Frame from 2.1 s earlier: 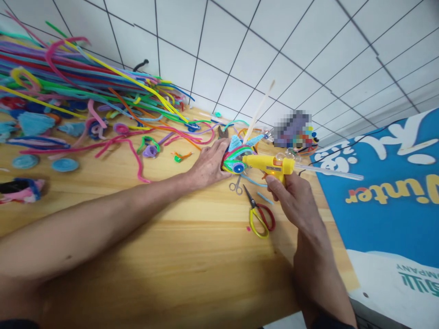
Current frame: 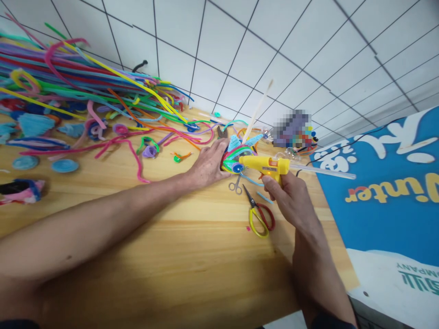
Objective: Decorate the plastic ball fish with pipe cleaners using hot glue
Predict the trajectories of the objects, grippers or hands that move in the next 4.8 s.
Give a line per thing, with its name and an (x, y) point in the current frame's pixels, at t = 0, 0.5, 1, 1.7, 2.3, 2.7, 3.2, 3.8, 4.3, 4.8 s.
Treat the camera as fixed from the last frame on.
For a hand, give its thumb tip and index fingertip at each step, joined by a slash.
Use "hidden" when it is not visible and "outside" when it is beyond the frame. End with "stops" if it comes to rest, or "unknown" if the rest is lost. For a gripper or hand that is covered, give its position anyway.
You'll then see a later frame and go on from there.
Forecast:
yellow hot glue gun: (268, 165) (274, 163) (276, 162) (276, 162) (276, 160) (275, 160) (275, 159) (280, 160) (277, 160) (272, 161)
right hand: (263, 174)/(266, 185) (267, 173)/(270, 185) (268, 172)/(274, 185) (269, 170)/(274, 187) (269, 168)/(269, 178) (268, 169)/(270, 178) (267, 169)/(273, 183) (270, 170)/(276, 185) (268, 170)/(274, 187) (264, 170)/(267, 182)

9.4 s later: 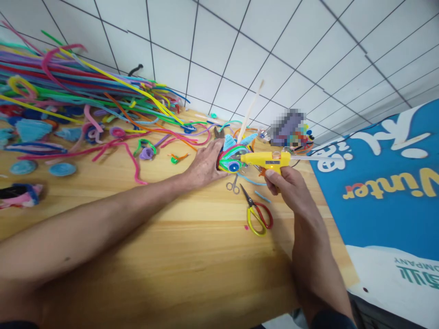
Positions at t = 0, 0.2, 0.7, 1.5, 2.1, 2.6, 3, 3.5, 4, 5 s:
yellow hot glue gun: (270, 160) (269, 159) (268, 159) (271, 159) (270, 159) (273, 158) (330, 152) (304, 196) (302, 199) (302, 199)
plastic ball fish with pipe cleaners and stick: (233, 157) (233, 157) (233, 157) (234, 157) (233, 157) (233, 157) (233, 156) (233, 156) (235, 156) (230, 148)
left hand: (232, 173)/(230, 143) (232, 173)/(230, 143) (230, 172)/(229, 142) (231, 172)/(230, 142) (231, 172)/(229, 141) (230, 173)/(229, 142) (229, 172)/(226, 144) (234, 172)/(224, 141) (229, 150)/(216, 119) (219, 163)/(208, 139)
right hand: (262, 169)/(265, 182) (262, 169)/(265, 181) (260, 169)/(263, 179) (263, 169)/(268, 183) (263, 168)/(268, 182) (263, 167)/(268, 182) (312, 161)/(310, 173) (300, 200)/(296, 205) (307, 224)/(310, 219) (257, 146)/(248, 151)

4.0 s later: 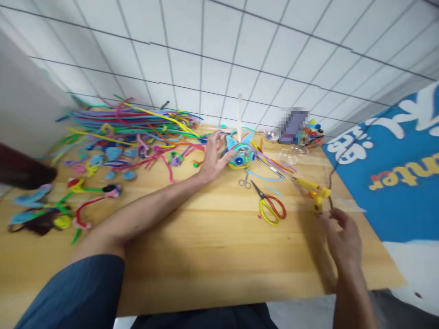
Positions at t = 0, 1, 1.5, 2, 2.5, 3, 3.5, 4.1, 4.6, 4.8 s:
left hand: (235, 151)/(223, 129) (230, 164)/(220, 146) (230, 165)/(228, 142) (233, 165)/(230, 143) (192, 135)/(193, 141) (191, 149)/(190, 150) (194, 147)/(190, 152) (200, 149)/(204, 150) (194, 152)/(197, 157) (199, 166)/(202, 162)
right hand: (321, 213)/(328, 210) (260, 146)/(254, 151) (251, 154)/(246, 147) (251, 153)/(247, 146) (274, 145)/(269, 144) (192, 242)/(194, 240) (195, 238)/(195, 239) (197, 235)/(196, 238) (197, 233)/(196, 236) (199, 230)/(195, 236)

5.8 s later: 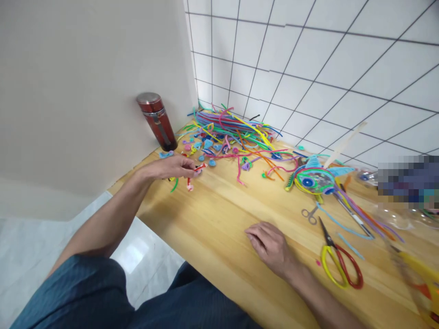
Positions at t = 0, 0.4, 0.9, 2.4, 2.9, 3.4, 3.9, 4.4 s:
curved red and white pipe cleaner piece: (191, 174) (261, 195) (267, 200) (232, 190) (232, 190) (232, 190) (229, 187) (229, 182)
left hand: (199, 177)/(190, 178) (272, 207)/(252, 197) (279, 207)/(259, 199) (225, 156)/(224, 157) (265, 204)/(266, 201) unknown
right hand: (250, 233)/(246, 236) (269, 215)/(267, 206) (263, 214)/(260, 214) (262, 221)/(258, 217) (250, 243)/(248, 237) (238, 262)/(242, 261) (238, 248)/(242, 247) (246, 244)/(245, 248)

